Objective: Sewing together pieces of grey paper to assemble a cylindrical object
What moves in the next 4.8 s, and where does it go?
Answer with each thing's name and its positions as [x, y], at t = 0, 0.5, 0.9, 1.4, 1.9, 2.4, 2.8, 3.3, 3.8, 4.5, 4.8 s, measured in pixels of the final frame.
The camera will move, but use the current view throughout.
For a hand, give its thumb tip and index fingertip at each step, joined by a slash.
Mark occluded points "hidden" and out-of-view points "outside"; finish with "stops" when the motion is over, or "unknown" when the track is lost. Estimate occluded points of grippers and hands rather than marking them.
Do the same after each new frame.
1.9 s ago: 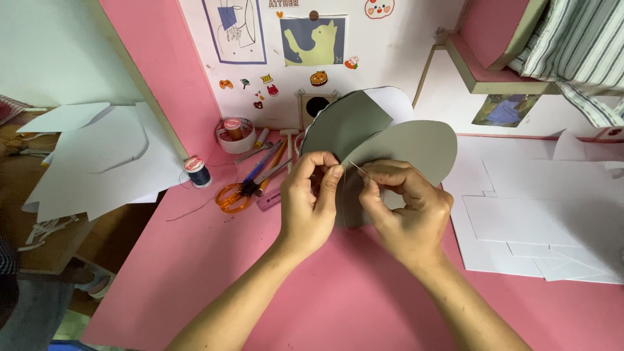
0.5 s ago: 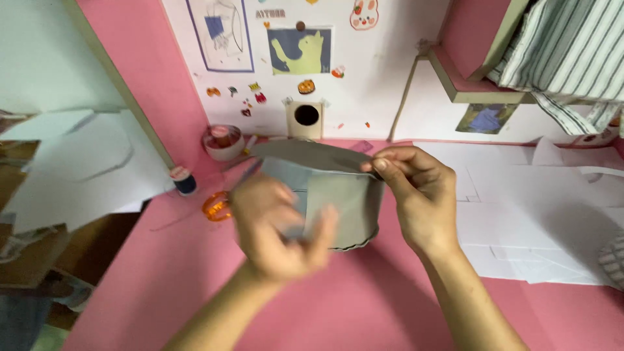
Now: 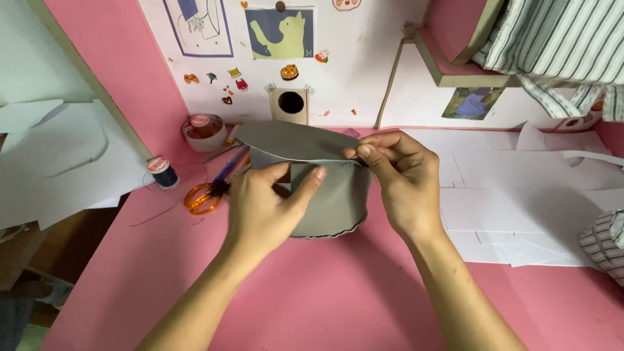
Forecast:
grey paper cylinder: [314, 174] [298, 171] [298, 176] [300, 176] [298, 174] stops
left hand: [314, 175]/[307, 178] [325, 181]/[331, 171] [326, 183]/[334, 173] [324, 185]/[331, 178] [322, 177]/[330, 172] [327, 183]/[332, 176] [322, 187]/[327, 182] [326, 177]/[331, 177] [324, 177]/[332, 175] [317, 170]/[321, 174] [321, 171]/[322, 166]
right hand: [358, 146]/[356, 141] [340, 159]/[337, 146] [347, 154]/[340, 150] [343, 158]/[337, 156] [340, 161]/[333, 157] [350, 153]/[342, 149] [349, 153]/[341, 149] [341, 160]/[333, 157] [339, 160]/[332, 162] [329, 167]/[321, 168] [341, 162]/[333, 164]

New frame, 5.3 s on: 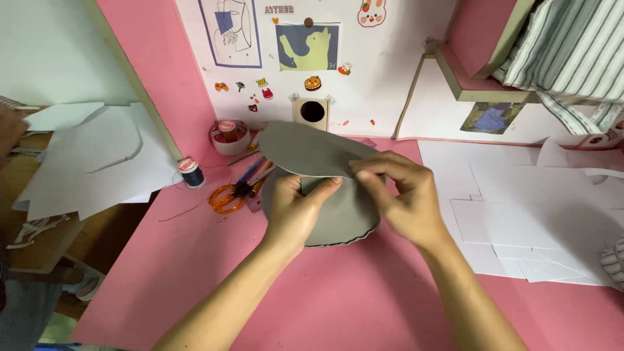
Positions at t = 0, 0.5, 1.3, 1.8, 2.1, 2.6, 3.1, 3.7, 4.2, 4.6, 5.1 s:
grey paper cylinder: [320, 174] [317, 176] [312, 186] [310, 180] [307, 185] [304, 185] [308, 184] [303, 191] [341, 173] [348, 167] [348, 164]
left hand: [339, 175]/[341, 176] [346, 175]/[346, 178] [315, 172]/[314, 173] [297, 177]/[298, 180] [290, 191]/[291, 196] [281, 186]/[281, 192] [298, 183]/[295, 196] [286, 210]/[287, 218] [226, 173]/[231, 181] [258, 206]/[230, 232] [222, 198]/[212, 211]
right hand: [360, 171]/[352, 174] [361, 172]/[355, 174] [354, 193]/[347, 174] [371, 183]/[356, 166] [353, 185]/[341, 179] [346, 188]/[333, 188] [358, 183]/[346, 183] [350, 188]/[336, 190] [391, 171]/[382, 168] [403, 167]/[395, 165] [395, 169]/[387, 166]

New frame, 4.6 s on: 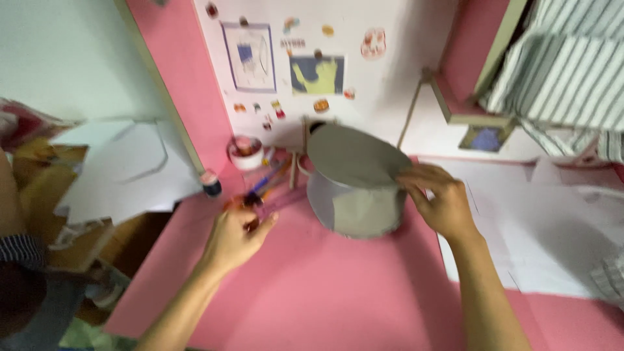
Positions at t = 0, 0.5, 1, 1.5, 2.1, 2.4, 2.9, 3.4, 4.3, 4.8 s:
grey paper cylinder: [357, 181] [357, 179] [393, 172] [393, 172] [393, 172] [393, 172] [393, 172] [393, 172] [393, 172] [401, 172]
sewing needle with thread: hidden hidden hidden [328, 194] [335, 206] [339, 212] [363, 179] [365, 180] hidden hidden
left hand: [277, 214]/[253, 236] [244, 206]/[236, 218] [283, 198]/[288, 203] [327, 175]/[353, 164] [344, 202]/[361, 192] [340, 205]/[340, 196] [326, 193]/[323, 205] [335, 200]/[338, 187] [343, 221]/[347, 223] [383, 216]/[414, 210]
right hand: [406, 183]/[398, 181] [399, 185]/[392, 182] [458, 182]/[444, 173] [347, 190]/[342, 181] [331, 221]/[325, 213] [341, 203]/[338, 202] [349, 190]/[344, 193] [349, 191]/[348, 196] [368, 189]/[364, 188] [522, 162]/[523, 161]

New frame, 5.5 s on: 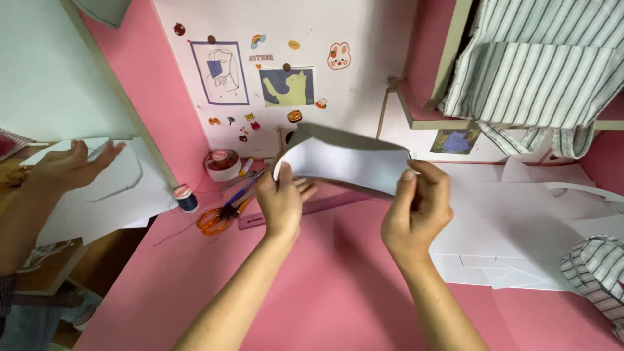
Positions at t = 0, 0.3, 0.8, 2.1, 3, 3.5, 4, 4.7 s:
grey paper cylinder: [343, 161] [340, 199] [339, 214] [338, 211] [343, 210] [333, 213] [347, 210] [351, 208]
left hand: [288, 167]/[284, 157] [296, 202]/[284, 195] [284, 211]/[285, 223] [284, 215]/[285, 226] [279, 216]/[279, 219] [276, 218]/[274, 218] [297, 199]/[291, 220] [294, 221]/[296, 220]
right hand: [415, 174]/[412, 164] [349, 215]/[322, 203] [307, 271]/[303, 275] [300, 215]/[311, 208] [339, 245]/[346, 233] [299, 199]/[311, 192] [302, 184]/[310, 187] [291, 190]/[300, 202]

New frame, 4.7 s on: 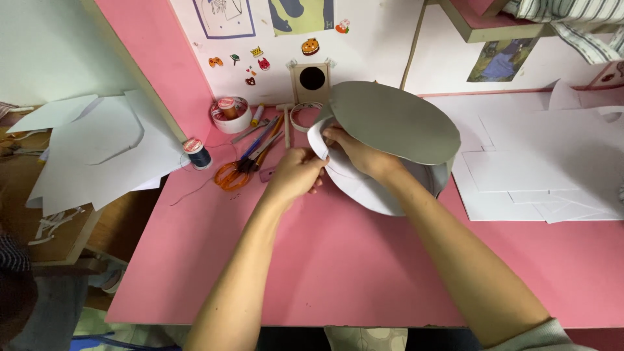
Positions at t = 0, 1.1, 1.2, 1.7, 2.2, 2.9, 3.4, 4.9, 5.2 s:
grey paper cylinder: [390, 144] [406, 83] [411, 82] [397, 104] [403, 103] [402, 105] [404, 107] [397, 113] [392, 125]
sewing needle with thread: hidden [357, 78] [356, 80] hidden hidden hidden hidden [352, 96] [356, 95]
left hand: [326, 163]/[326, 163] [342, 89]/[349, 82] [349, 89]/[352, 82] [341, 100]/[340, 98] [350, 103]/[348, 101] [351, 104]/[350, 98] [346, 105]/[346, 99] [354, 102]/[339, 77] [345, 101]/[349, 99]
right hand: [322, 127]/[331, 142] [376, 92]/[380, 72] [379, 102]/[376, 95] [378, 121]/[380, 150] [388, 121]/[385, 144] [390, 126]/[387, 147] [388, 118]/[390, 140] [381, 112]/[377, 89] [379, 111]/[370, 104]

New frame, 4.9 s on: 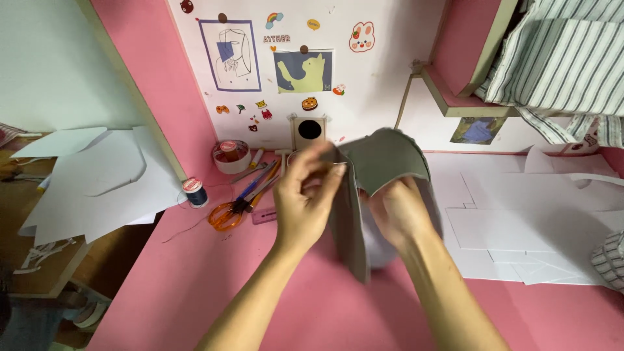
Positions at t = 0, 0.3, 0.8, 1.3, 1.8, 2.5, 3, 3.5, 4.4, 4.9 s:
grey paper cylinder: [375, 185] [370, 196] [368, 222] [367, 231] [372, 227] [388, 223] [327, 201] [337, 258] stops
sewing needle with thread: [338, 164] [341, 165] [348, 167] [331, 171] [269, 159] [184, 143] [271, 153] [377, 166] [401, 210] [406, 200]
left hand: [339, 170]/[328, 147] [331, 170]/[334, 170] [337, 172]/[342, 171] [314, 155]/[322, 162] [321, 157]/[326, 168] [185, 150]/[199, 155] [205, 112]/[223, 120] [374, 176]/[375, 172] [407, 209]/[409, 205] [417, 216]/[416, 204]
right hand: [365, 176]/[363, 154] [364, 175]/[357, 166] [364, 172]/[383, 193] [358, 176]/[362, 182] [367, 170]/[366, 174] [407, 158]/[404, 159] [395, 167]/[382, 175] [421, 190]/[413, 194] [403, 193]/[401, 174] [405, 190]/[397, 178]

